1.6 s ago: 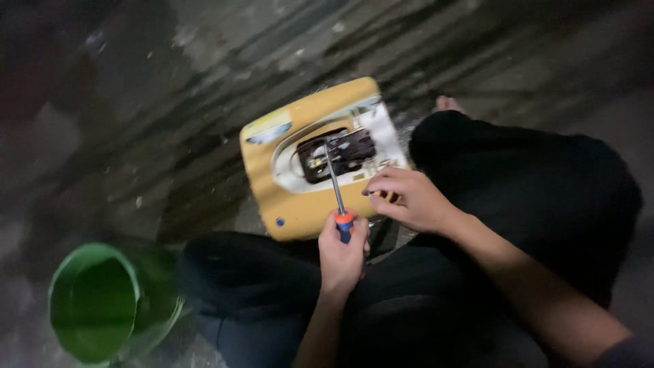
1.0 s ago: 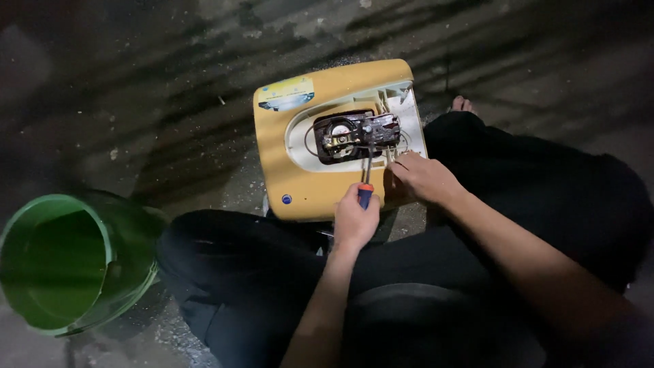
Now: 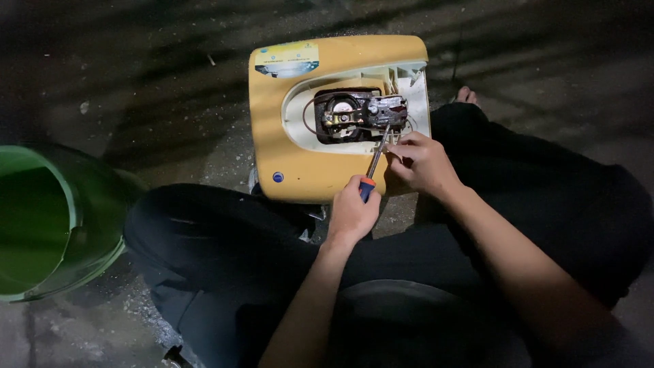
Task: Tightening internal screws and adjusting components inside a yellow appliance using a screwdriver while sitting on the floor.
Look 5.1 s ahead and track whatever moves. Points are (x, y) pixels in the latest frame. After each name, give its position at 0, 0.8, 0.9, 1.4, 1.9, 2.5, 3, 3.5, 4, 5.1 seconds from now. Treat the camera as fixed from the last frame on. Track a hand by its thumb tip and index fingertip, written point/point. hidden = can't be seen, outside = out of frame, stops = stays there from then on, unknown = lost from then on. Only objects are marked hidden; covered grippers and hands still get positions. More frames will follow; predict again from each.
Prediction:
left hand: (375, 191)/(369, 181) (373, 191)/(367, 181) (371, 192)/(368, 183) (371, 193)/(367, 184) (373, 196)/(368, 187) (374, 197)/(368, 190) (374, 197)/(368, 180) (373, 192)/(366, 176) (370, 198)/(362, 181) (363, 199)/(353, 182)

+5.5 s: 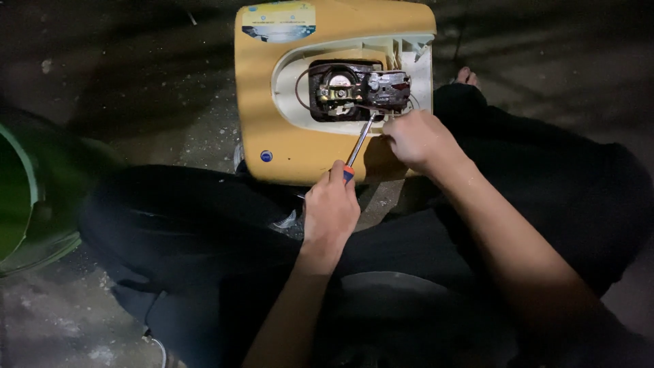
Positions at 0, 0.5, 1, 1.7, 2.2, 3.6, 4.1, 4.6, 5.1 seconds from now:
screwdriver with blue and orange handle: (350, 160) (346, 162) (342, 162) (343, 159) (341, 158) (345, 158) (344, 157) (345, 159) (333, 179)
small metal screw: (383, 134) (374, 132) (368, 132) (366, 134) stops
left hand: (351, 180)/(342, 163) (348, 181)/(339, 164) (343, 182)/(336, 166) (343, 179)/(336, 164) (342, 178)/(335, 163) (347, 178)/(339, 163) (347, 177)/(338, 163) (349, 178)/(339, 165) (333, 202)/(325, 186)
right hand: (393, 137)/(395, 141) (382, 140)/(388, 141) (381, 142)/(370, 131) (375, 137)/(369, 131) (371, 134)/(368, 128) (373, 133)/(372, 129) (374, 135)/(368, 127) (368, 135)/(368, 130) (365, 137)/(367, 131)

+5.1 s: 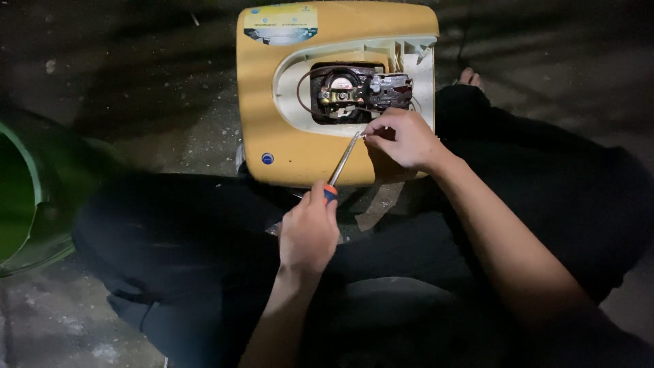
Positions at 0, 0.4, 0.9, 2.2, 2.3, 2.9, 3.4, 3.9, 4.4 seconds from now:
screwdriver with blue and orange handle: (333, 181) (321, 178) (314, 174) (317, 175) (322, 170) (323, 171) (318, 176) (301, 164) (319, 162)
small metal screw: (363, 134) (359, 135) (356, 135) (358, 136) (357, 137) (365, 131) (361, 134) (356, 135) (355, 186)
left hand: (333, 204)/(325, 187) (317, 194)/(312, 172) (314, 190)/(307, 171) (313, 192)/(308, 168) (319, 185)/(315, 161) (320, 186)/(315, 163) (314, 192)/(311, 169) (309, 182)/(297, 159) (346, 185)/(349, 184)
right hand: (366, 138)/(368, 133) (365, 141)/(362, 132) (362, 140)/(357, 129) (359, 141)/(359, 137) (361, 142)/(362, 137) (366, 137)/(364, 132) (365, 137)/(362, 133) (362, 137)/(361, 130) (356, 192)/(355, 183)

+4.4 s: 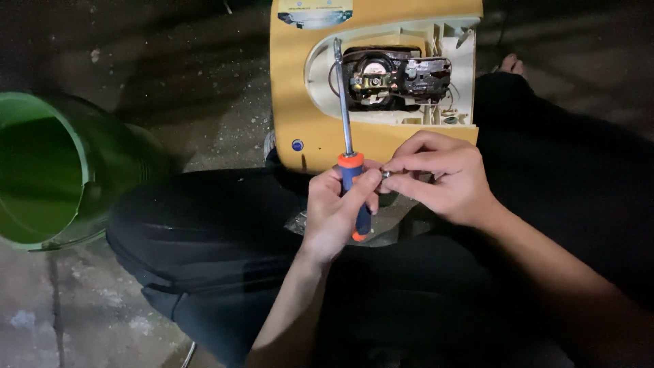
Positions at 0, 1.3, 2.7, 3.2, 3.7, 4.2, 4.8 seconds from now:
screwdriver with blue and orange handle: (348, 148) (339, 150) (358, 147) (379, 161) (386, 162) (378, 158) (391, 167)
small metal screw: (385, 174) (377, 167) (387, 165) (390, 166) (391, 166) (387, 162) (413, 147)
left hand: (376, 173)/(379, 172) (372, 169)/(369, 171) (385, 170)/(384, 175) (390, 172)/(387, 176) (387, 169)/(390, 165) (384, 166)/(384, 164) (392, 189)/(386, 166)
right hand: (386, 180)/(386, 171) (385, 165)/(380, 162) (391, 168)/(395, 171) (397, 160)/(401, 174) (393, 165)/(392, 176) (393, 163)/(389, 174) (421, 150)/(408, 150)

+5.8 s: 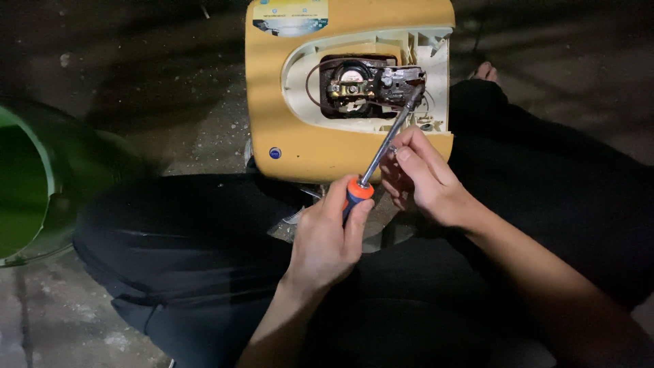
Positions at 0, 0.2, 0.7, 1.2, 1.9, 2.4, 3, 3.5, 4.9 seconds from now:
screwdriver with blue and orange handle: (366, 178) (373, 182) (377, 180) (364, 177) (340, 164) (330, 165) (360, 178) (355, 175) (378, 122)
small metal screw: (393, 149) (397, 150) (396, 151) (390, 156) (369, 180) (365, 184) (370, 192) (371, 192) (390, 146)
left hand: (371, 201)/(361, 176) (376, 203)/(366, 180) (380, 201)/(367, 181) (371, 201)/(358, 180) (366, 186)/(366, 194) (363, 190)/(358, 186) (362, 194)/(357, 186) (367, 194)/(363, 193) (388, 138)/(386, 156)
right hand: (401, 151)/(390, 163) (402, 150)/(392, 163) (403, 152)/(395, 166) (396, 154)/(382, 167) (377, 175)/(364, 170) (378, 189)/(368, 178) (375, 192)/(367, 193) (368, 193)/(374, 195) (390, 155)/(394, 154)

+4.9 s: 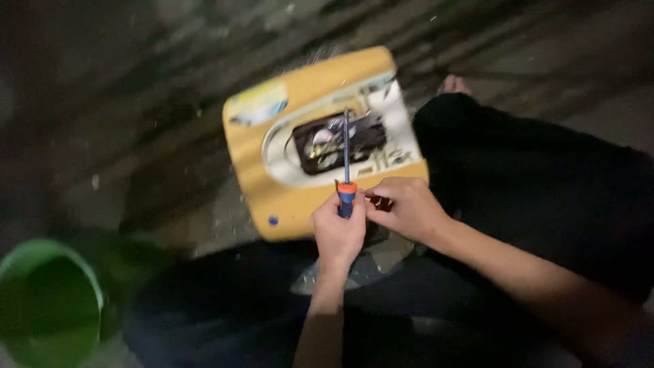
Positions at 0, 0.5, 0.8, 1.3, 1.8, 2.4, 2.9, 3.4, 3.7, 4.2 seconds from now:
screwdriver with blue and orange handle: (346, 179) (390, 103) (393, 119) (391, 143) (390, 148) (385, 135) (384, 131) (382, 126) (376, 115) (412, 136)
small metal screw: (364, 195) (400, 123) (405, 104) (400, 111) (401, 112) (395, 118) (393, 116) (394, 115) (399, 110) (439, 188)
left hand: (359, 190)/(363, 205) (399, 128)/(391, 144) (390, 141)/(379, 114) (390, 174)/(383, 142) (384, 179)/(380, 148) (377, 162)/(373, 140) (375, 156)/(372, 136) (370, 148)/(371, 134) (377, 138)/(370, 128) (430, 192)/(408, 173)
right hand: (366, 204)/(369, 201) (397, 131)/(399, 130) (405, 110)/(407, 100) (399, 115)/(401, 110) (402, 113)/(402, 109) (401, 117)/(392, 109) (398, 117)/(395, 113) (399, 119)/(397, 115) (402, 113)/(402, 111) (441, 191)/(446, 183)

